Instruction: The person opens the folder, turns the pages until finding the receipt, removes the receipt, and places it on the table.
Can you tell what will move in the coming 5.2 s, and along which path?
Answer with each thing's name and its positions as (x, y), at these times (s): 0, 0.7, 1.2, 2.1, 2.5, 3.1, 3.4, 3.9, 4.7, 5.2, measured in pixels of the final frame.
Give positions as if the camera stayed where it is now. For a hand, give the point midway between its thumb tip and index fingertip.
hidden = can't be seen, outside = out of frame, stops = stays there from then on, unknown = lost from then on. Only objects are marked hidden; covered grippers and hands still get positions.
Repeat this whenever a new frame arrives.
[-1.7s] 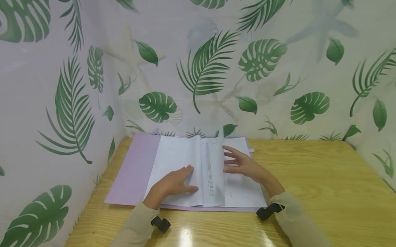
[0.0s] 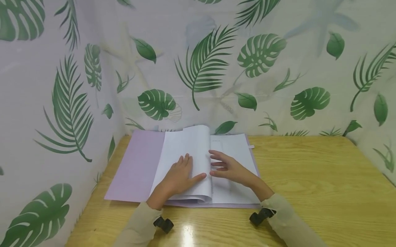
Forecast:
white printed page: (189, 161) (182, 162) (180, 164) stops
white printed page: (234, 168) (234, 168) (234, 168) (234, 168) (234, 168) (230, 167) (230, 166) (234, 164) (228, 168) (224, 164)
left hand: (204, 162) (205, 166) (202, 169) (198, 170) stops
right hand: (215, 159) (229, 146) (247, 140) (249, 147) unknown

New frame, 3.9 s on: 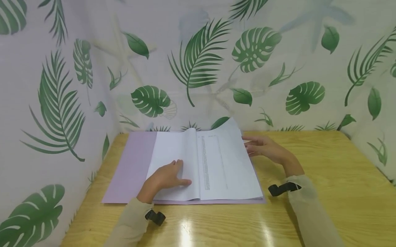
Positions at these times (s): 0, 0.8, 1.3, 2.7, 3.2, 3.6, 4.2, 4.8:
white printed page: (226, 162) (219, 165) (216, 161) (202, 163) (198, 163) (198, 161) (186, 160) (181, 159)
right hand: (246, 141) (234, 150) (224, 152) (214, 157) (214, 157) (213, 157) (211, 157) (209, 159)

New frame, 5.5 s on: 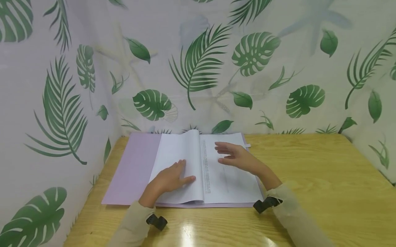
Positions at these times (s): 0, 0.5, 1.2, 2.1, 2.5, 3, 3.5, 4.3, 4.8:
white printed page: (228, 168) (228, 168) (228, 168) (228, 168) (227, 167) (226, 164) (222, 165) (215, 164) (210, 162)
right hand: (220, 150) (243, 139) (245, 145) (245, 146) (245, 140) (244, 142) (240, 149) (226, 152) (220, 154)

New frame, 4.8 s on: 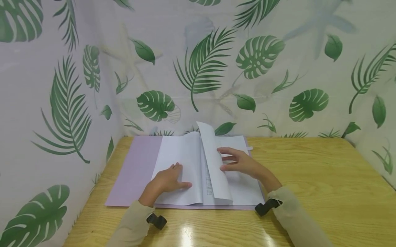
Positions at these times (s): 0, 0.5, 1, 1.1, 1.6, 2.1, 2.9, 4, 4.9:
white printed page: (214, 164) (209, 165) (207, 166) (206, 166) (205, 166) (203, 164) (190, 163) (184, 163) (181, 164)
left hand: (193, 170) (193, 170) (194, 171) (194, 171) (194, 163) (209, 165) (204, 164) (201, 165) (197, 166)
right hand: (223, 156) (220, 158) (219, 161) (219, 161) (217, 162) (215, 160) (218, 152) (246, 147) (246, 150)

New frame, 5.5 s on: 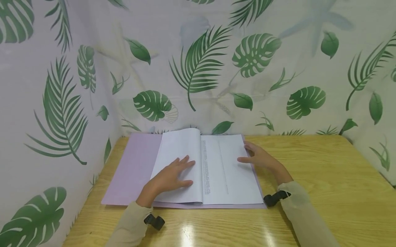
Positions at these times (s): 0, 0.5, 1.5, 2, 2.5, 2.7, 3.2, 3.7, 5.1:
white printed page: (228, 169) (228, 168) (220, 168) (220, 164) (212, 165) (209, 165) (203, 163) (198, 164) (183, 163)
left hand: (200, 168) (198, 168) (198, 167) (198, 166) (197, 164) (197, 163) (196, 155) (207, 162) (196, 165)
right hand: (243, 148) (245, 143) (235, 151) (226, 153) (221, 157) (219, 158) (215, 156) (214, 156) (238, 144)

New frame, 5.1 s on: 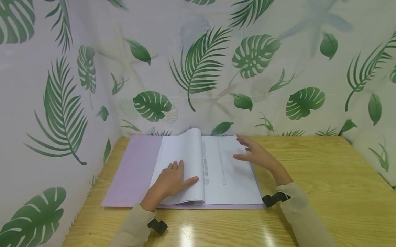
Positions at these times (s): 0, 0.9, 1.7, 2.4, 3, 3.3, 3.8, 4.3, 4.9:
white printed page: (230, 169) (230, 169) (230, 169) (230, 169) (230, 169) (230, 169) (226, 168) (225, 167) (218, 167)
right hand: (238, 144) (243, 148) (243, 149) (243, 148) (245, 149) (244, 150) (245, 144) (243, 149) (234, 154)

